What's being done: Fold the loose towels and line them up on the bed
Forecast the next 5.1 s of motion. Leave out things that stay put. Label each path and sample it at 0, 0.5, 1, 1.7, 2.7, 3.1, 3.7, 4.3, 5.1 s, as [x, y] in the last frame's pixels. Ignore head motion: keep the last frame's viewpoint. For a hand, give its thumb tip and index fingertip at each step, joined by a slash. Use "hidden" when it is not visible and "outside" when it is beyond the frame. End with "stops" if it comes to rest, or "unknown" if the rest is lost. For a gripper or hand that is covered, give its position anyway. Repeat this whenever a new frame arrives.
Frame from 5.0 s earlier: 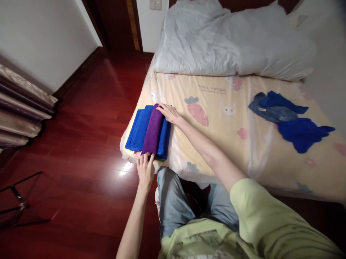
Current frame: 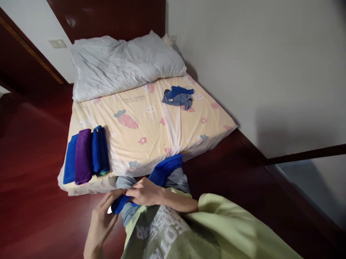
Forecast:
bright blue towel: [158, 175] [131, 197] [123, 201] [138, 168] [157, 141] [158, 138] [154, 112] [156, 135] [157, 141]
right hand: [127, 198]/[127, 197] [160, 181]/[160, 177] [193, 171]/[194, 173] [198, 150]/[199, 150] [213, 121]/[212, 120] [220, 118]/[218, 118] [206, 94]/[205, 93] [197, 135]/[194, 133] [189, 123]/[189, 120]

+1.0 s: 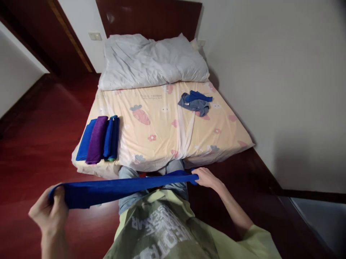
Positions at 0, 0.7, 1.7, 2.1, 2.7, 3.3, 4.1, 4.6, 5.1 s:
bright blue towel: [125, 188] [146, 160] [167, 139] [170, 137] [171, 111] [166, 134] [166, 141] [163, 141] [162, 140]
left hand: [64, 188]/[63, 186] [80, 145]/[80, 144] [101, 133]/[98, 130] [104, 129]/[102, 128] [113, 100]/[114, 106] [126, 149]/[127, 150] [131, 128]/[132, 126] [129, 127]/[129, 127] [129, 127]/[129, 127]
right hand: [197, 179]/[197, 181] [207, 159]/[208, 159] [230, 132]/[228, 131] [238, 131]/[236, 130] [228, 103]/[227, 102] [208, 143]/[205, 141] [202, 129]/[202, 127] [196, 126]/[196, 125] [194, 123]/[195, 123]

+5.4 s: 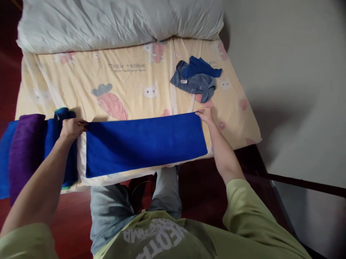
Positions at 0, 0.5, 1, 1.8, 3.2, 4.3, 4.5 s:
left hand: [87, 125]/[88, 123] [111, 130]/[102, 122] [109, 150]/[101, 141] [118, 207]/[120, 194] [121, 214]/[125, 209] [149, 121]/[151, 117] [151, 123]/[151, 120]
right hand: [193, 112]/[196, 111] [184, 122]/[187, 115] [190, 135]/[193, 127] [183, 169]/[181, 161] [152, 166]/[152, 166] [153, 165]/[153, 164] [154, 164]/[153, 163]

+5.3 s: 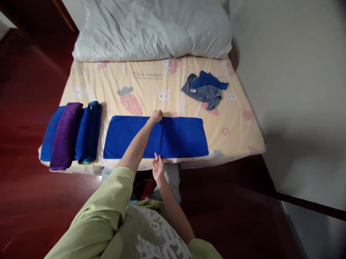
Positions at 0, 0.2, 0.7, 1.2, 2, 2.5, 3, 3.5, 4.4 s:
bright blue towel: [159, 137] [158, 137] [159, 137] [147, 130] [124, 180] [133, 144] [125, 109] [139, 137] [141, 139]
left hand: [160, 116]/[162, 115] [159, 117]/[162, 116] [158, 105]/[160, 105] [73, 64]/[76, 67] [15, 116]/[19, 106] [90, 100]/[85, 101] [86, 121]/[89, 119] [118, 158]/[118, 157] [119, 144]/[119, 144]
right hand: [159, 157]/[158, 157] [159, 156]/[157, 157] [172, 154]/[171, 156] [230, 100]/[218, 114] [240, 163]/[236, 168] [177, 101]/[182, 108] [169, 119]/[169, 121] [159, 155]/[163, 158] [158, 144]/[164, 147]

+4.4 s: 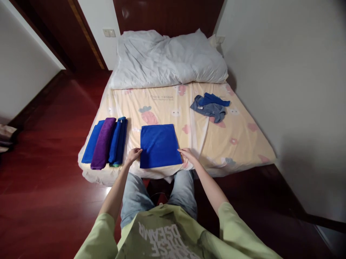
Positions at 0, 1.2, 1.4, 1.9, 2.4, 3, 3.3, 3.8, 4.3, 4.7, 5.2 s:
left hand: [142, 149]/[141, 150] [145, 127]/[145, 127] [144, 126]/[144, 126] [143, 126]/[143, 126] [143, 122]/[142, 121] [154, 133]/[152, 127] [148, 157]/[147, 147] [142, 162]/[148, 156] [138, 166]/[145, 160] [141, 160]/[143, 156] [139, 155]/[141, 157]
right hand: [176, 149]/[180, 153] [172, 125]/[171, 126] [172, 124]/[171, 125] [173, 124]/[172, 125] [173, 122]/[174, 120] [166, 132]/[167, 125] [172, 149]/[171, 141] [178, 161]/[172, 155] [180, 165]/[173, 161] [179, 159]/[176, 156] [182, 153]/[180, 154]

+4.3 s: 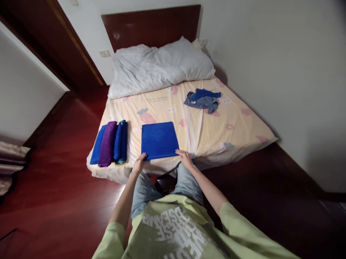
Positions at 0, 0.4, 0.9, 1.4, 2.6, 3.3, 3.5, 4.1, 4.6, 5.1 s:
left hand: [141, 161]/[147, 154] [143, 154]/[145, 151] [141, 150]/[143, 152] [141, 150]/[143, 152] [143, 151]/[144, 153] [143, 153]/[146, 153] [143, 153]/[146, 151] [148, 156]/[147, 150] [143, 153]/[145, 150] [141, 150]/[142, 152]
right hand: [180, 154]/[174, 152] [178, 148]/[176, 147] [180, 143]/[180, 145] [180, 143]/[179, 145] [179, 144]/[179, 146] [179, 146]/[175, 146] [179, 145]/[176, 145] [178, 152]/[175, 144] [181, 148]/[177, 146] [179, 145]/[180, 148]

